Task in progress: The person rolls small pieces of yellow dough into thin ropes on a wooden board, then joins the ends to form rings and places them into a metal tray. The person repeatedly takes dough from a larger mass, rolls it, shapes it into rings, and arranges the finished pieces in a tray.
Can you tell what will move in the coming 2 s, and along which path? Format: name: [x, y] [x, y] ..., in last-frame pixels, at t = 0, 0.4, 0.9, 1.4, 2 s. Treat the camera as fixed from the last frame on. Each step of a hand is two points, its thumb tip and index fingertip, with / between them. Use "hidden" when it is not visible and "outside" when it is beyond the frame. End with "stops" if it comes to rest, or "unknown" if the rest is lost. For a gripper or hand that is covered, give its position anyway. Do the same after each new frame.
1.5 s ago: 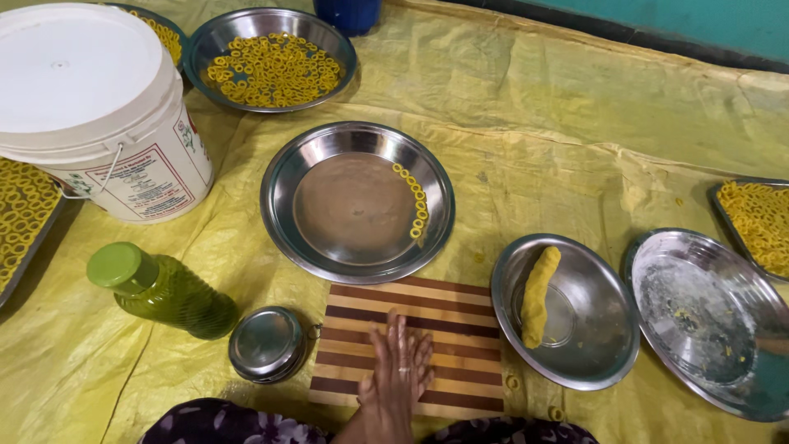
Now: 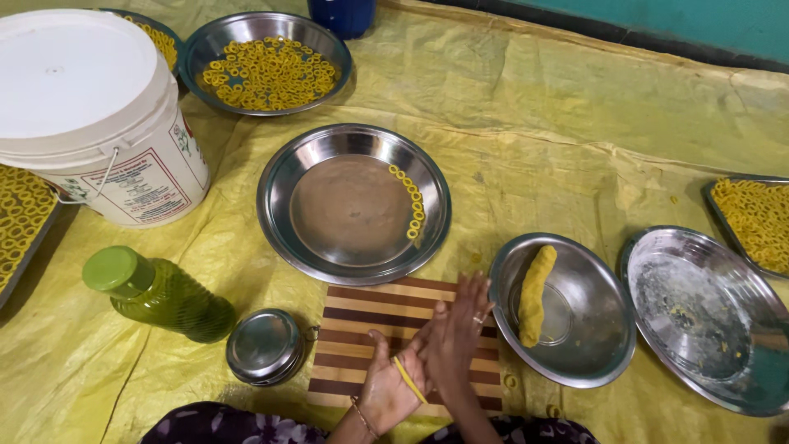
left hand: [369, 328]/[435, 324] [370, 333]/[414, 319] [379, 336]/[426, 332] [377, 338]/[445, 337] [378, 336]/[435, 340]
right hand: [440, 304]/[461, 275] [377, 348]/[407, 315] [399, 321]/[423, 290] [441, 300]/[457, 274] [435, 308]/[452, 281]

